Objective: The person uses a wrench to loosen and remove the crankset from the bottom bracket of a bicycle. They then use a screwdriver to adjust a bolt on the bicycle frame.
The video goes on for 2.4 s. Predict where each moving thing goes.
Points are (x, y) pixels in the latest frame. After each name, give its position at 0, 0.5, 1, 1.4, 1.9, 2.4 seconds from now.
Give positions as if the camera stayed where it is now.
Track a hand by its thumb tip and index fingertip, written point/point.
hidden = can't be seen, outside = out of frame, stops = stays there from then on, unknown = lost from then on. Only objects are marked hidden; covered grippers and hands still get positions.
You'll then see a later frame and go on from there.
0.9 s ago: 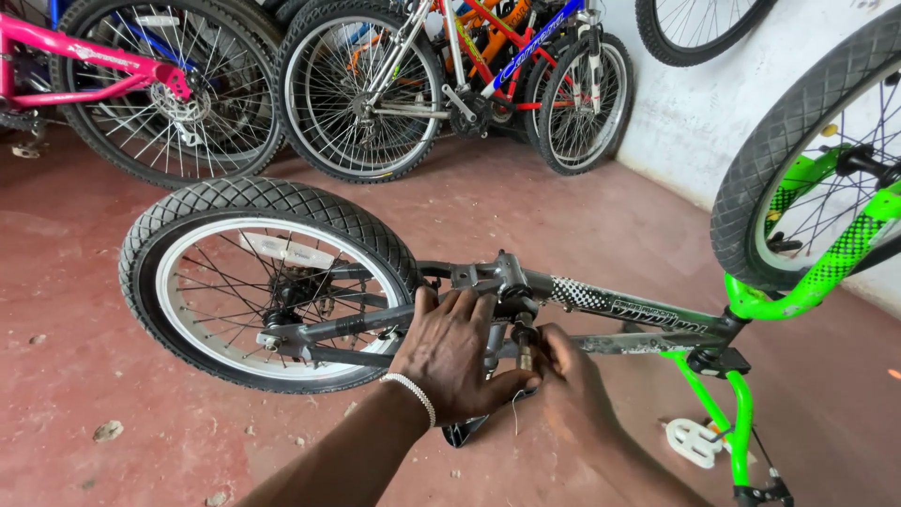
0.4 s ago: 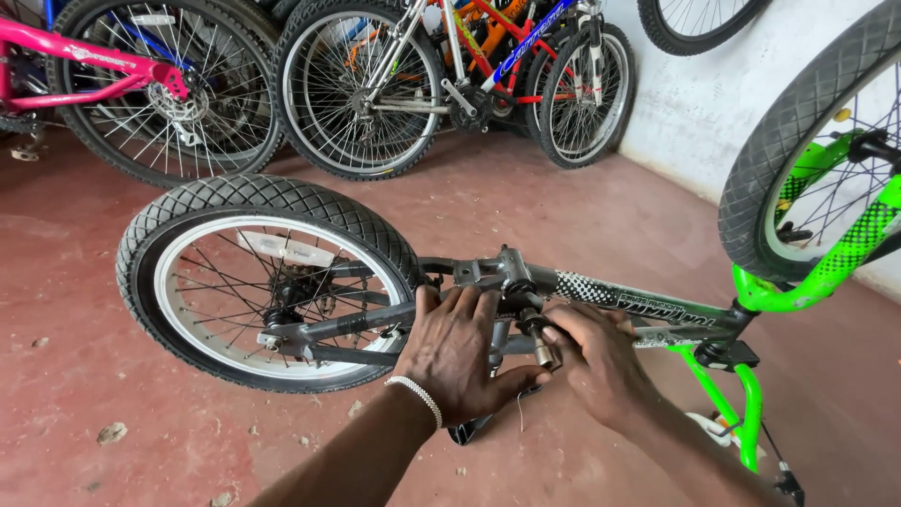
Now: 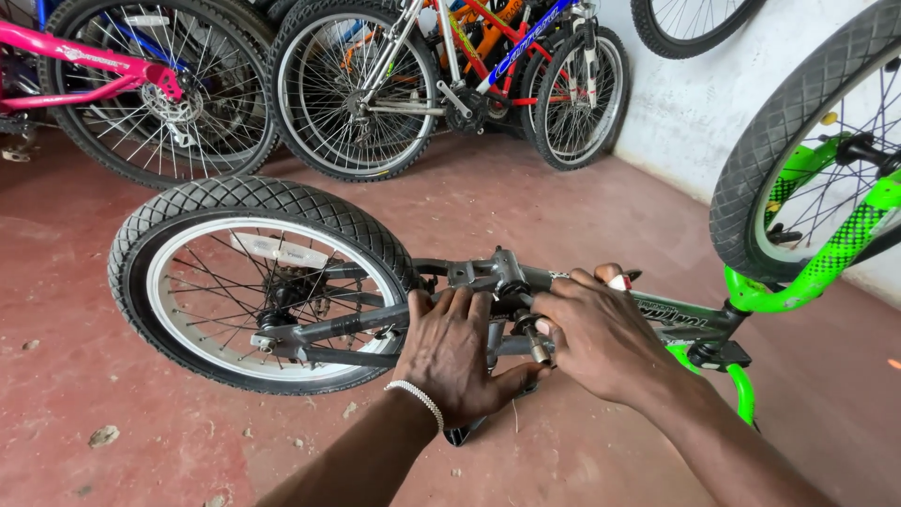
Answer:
left hand: (546, 370)/(489, 303) (543, 365)/(485, 303) (538, 369)/(493, 316) (539, 369)/(494, 312) (540, 367)/(487, 301) (504, 296)/(466, 345)
right hand: (562, 327)/(556, 336) (531, 345)/(516, 340) (516, 357)/(504, 356) (551, 325)/(538, 318) (527, 360)/(519, 368) (484, 353)/(472, 376)

